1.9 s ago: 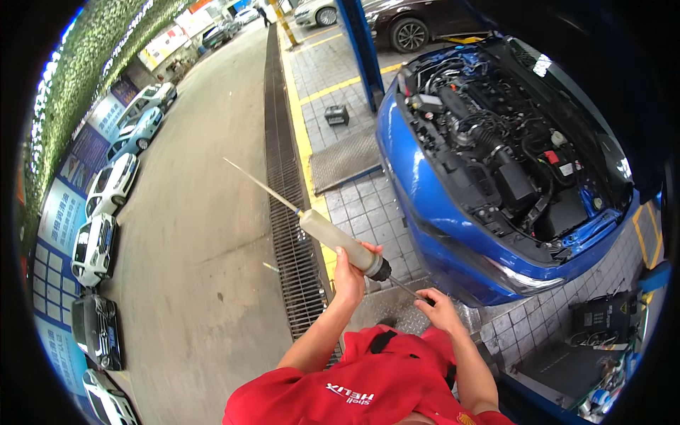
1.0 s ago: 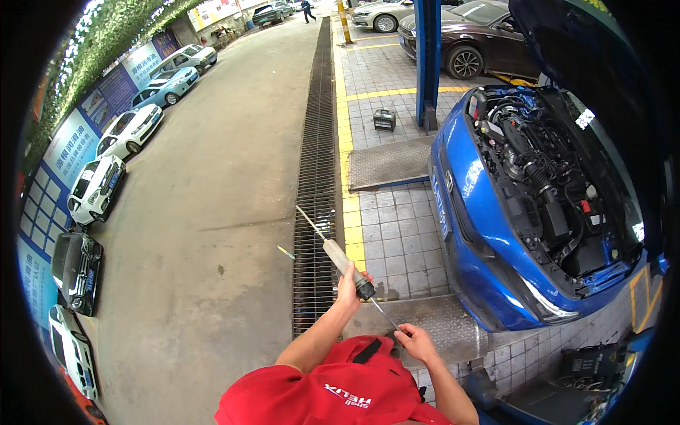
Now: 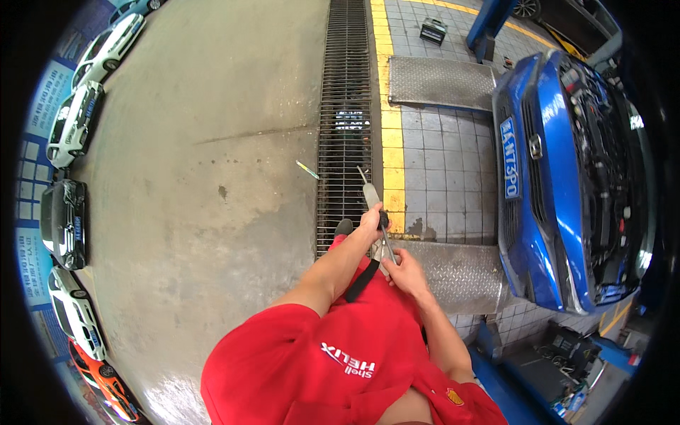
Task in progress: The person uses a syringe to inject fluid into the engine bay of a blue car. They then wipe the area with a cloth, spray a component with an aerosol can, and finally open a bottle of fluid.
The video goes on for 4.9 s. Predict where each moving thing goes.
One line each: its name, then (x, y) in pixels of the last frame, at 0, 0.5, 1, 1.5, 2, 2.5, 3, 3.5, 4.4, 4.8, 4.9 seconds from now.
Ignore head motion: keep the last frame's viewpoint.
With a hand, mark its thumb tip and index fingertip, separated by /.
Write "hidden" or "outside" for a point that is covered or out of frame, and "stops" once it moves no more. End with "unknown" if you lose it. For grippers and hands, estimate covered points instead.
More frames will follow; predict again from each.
large translucent syringe with tube: (373, 200) (365, 194) (363, 195) (356, 189) (356, 194) (356, 193) (370, 187) (367, 186) (352, 189) (367, 204) (375, 206)
left hand: (380, 201)/(382, 210) (373, 199)/(376, 206) (372, 197)/(378, 205) (366, 194)/(369, 200) (366, 200)/(370, 206) (366, 198)/(370, 205) (380, 190)/(385, 201) (376, 188)/(381, 198) (358, 197)/(364, 204) (378, 223)/(377, 219) (389, 230)/(388, 221)
right hand: (385, 263)/(392, 258) (370, 226)/(377, 225) (369, 204)/(377, 207) (365, 205)/(373, 202) (368, 212)/(376, 208) (369, 212)/(377, 209) (382, 197)/(391, 196) (383, 198)/(392, 196) (357, 212)/(371, 207) (372, 245)/(383, 232) (382, 248)/(392, 234)

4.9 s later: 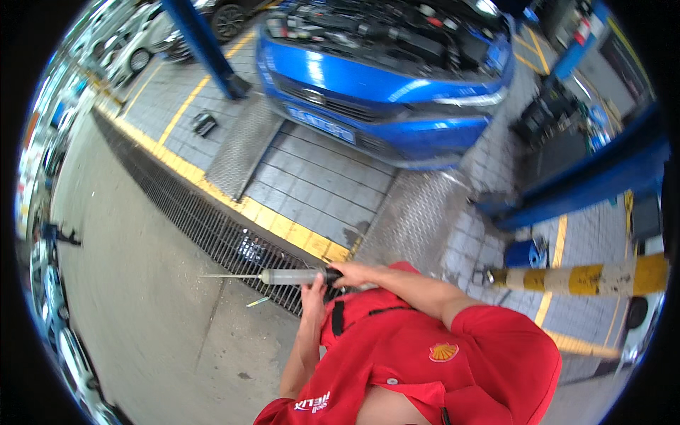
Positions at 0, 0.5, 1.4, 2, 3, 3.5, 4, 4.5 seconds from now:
large translucent syringe with tube: (294, 276) (355, 211) (488, 49) (476, 30) outside (430, 1) (433, 7) (435, 9)
left hand: (318, 275)/(313, 270) (385, 221)/(372, 212) (407, 86)/(395, 79) (400, 94)/(389, 88) (406, 95)/(396, 91) (420, 39)/(416, 46) (446, 7)/(451, 8) (448, 11)/(450, 14)
right hand: (334, 287)/(328, 271) (383, 238)/(378, 214) (502, 73)/(506, 67) (495, 40)/(498, 37) outside (436, 6)/(439, 5) (445, 13)/(449, 11) (443, 13)/(450, 9)

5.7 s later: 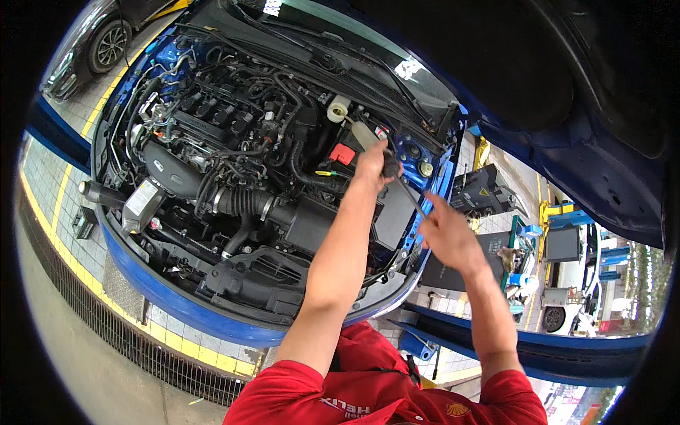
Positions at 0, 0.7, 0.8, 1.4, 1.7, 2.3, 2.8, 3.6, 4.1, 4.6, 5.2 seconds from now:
large translucent syringe with tube: (369, 141) (350, 173) (349, 174) (338, 173) (334, 162) (386, 272) (393, 371) outside outside outside outside
left hand: (384, 139)/(387, 151) (363, 191)/(341, 194) (361, 192)/(339, 194) (350, 193)/(326, 189) (347, 188)/(325, 179) (397, 308)/(385, 285) (398, 403)/(400, 384) outside outside stops
right hand: (428, 223)/(431, 198) (359, 271)/(355, 266) (355, 271)/(352, 266) (338, 268)/(334, 262) (328, 266)/(323, 259) (343, 339)/(340, 333) (344, 389)/(344, 385) outside outside outside outside

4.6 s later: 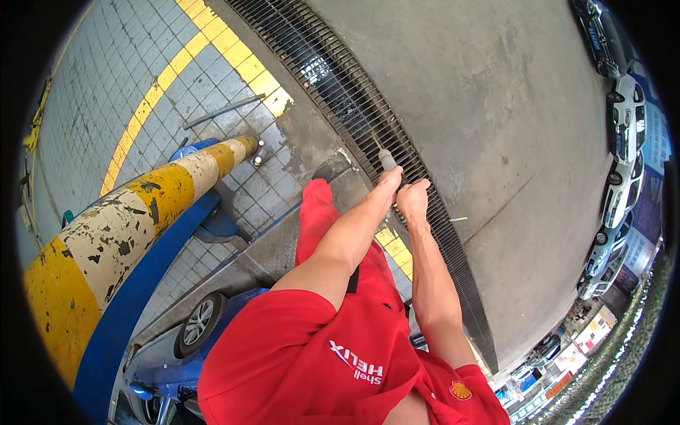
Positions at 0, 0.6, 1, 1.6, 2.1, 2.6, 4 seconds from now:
large translucent syringe with tube: (388, 163) (391, 161) (392, 148) (391, 133) (358, 76) (335, 34) outside
left hand: (400, 165)/(399, 174) (404, 164)/(402, 173) (403, 148)/(403, 157) (398, 129)/(401, 139) (370, 76)/(374, 85) (348, 31)/(357, 35) (145, 116)/(149, 126)
right hand: (407, 187)/(415, 188) (411, 186)/(422, 182) (418, 185)/(428, 180) (420, 170)/(430, 163) (377, 89)/(389, 85) (356, 30)/(371, 27) outside

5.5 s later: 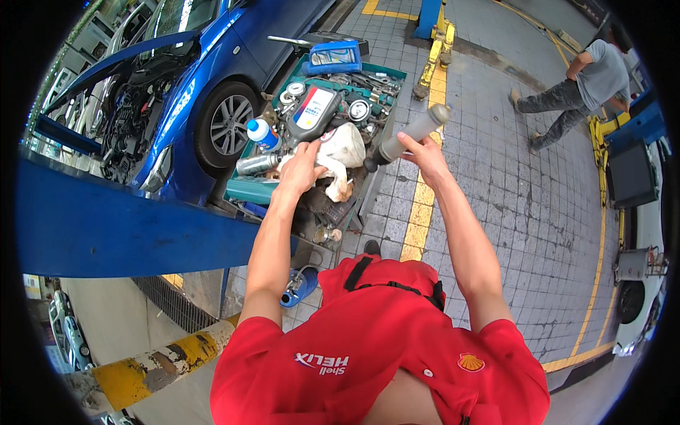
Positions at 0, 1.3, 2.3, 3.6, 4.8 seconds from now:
large translucent syringe with tube: (412, 133) (444, 48) (381, 130) (402, 176) (402, 176)
stained white rag: (327, 172) (323, 272) (368, 183) (390, 367) (392, 172)
left hand: (322, 167)/(315, 144) (309, 292)/(298, 288) (346, 198)/(333, 216) (392, 371)/(396, 360) (374, 179)/(370, 182)
right hand: (400, 134)/(402, 134) (432, 41)/(433, 44) (381, 116)/(381, 122) (385, 359)/(381, 359) (438, 198)/(439, 203)

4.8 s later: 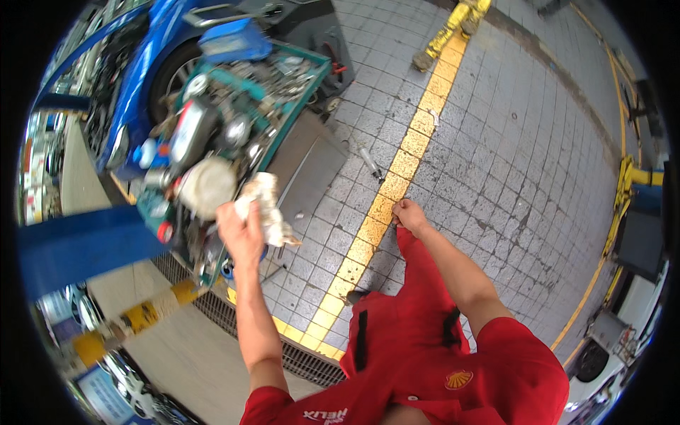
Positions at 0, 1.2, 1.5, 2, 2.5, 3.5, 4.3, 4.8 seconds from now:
large translucent syringe with tube: (369, 161) (373, 164) (371, 129) (334, 136) hidden hidden hidden hidden
stained white rag: (266, 210) (232, 256) (243, 233) (264, 202) (284, 206) (321, 389) (215, 362) (183, 359)
gray tool cart with teal top tray: (244, 154) (244, 154) (244, 154) (244, 154) (244, 154) (239, 133) (221, 159) (236, 166)
left hand: (255, 208)/(253, 208) (177, 222)/(178, 225) (201, 218)/(205, 221) (240, 195)/(244, 201) (279, 214)/(280, 214) (312, 397)/(317, 389) (204, 367)/(210, 359) (173, 362)/(179, 354)
right hand: (392, 207)/(393, 212) (369, 166)/(377, 164) (366, 129)/(376, 120) (374, 197)/(371, 192) (337, 193)/(336, 197) (245, 177)/(245, 181) (272, 229)/(270, 233) (287, 234)/(284, 239)

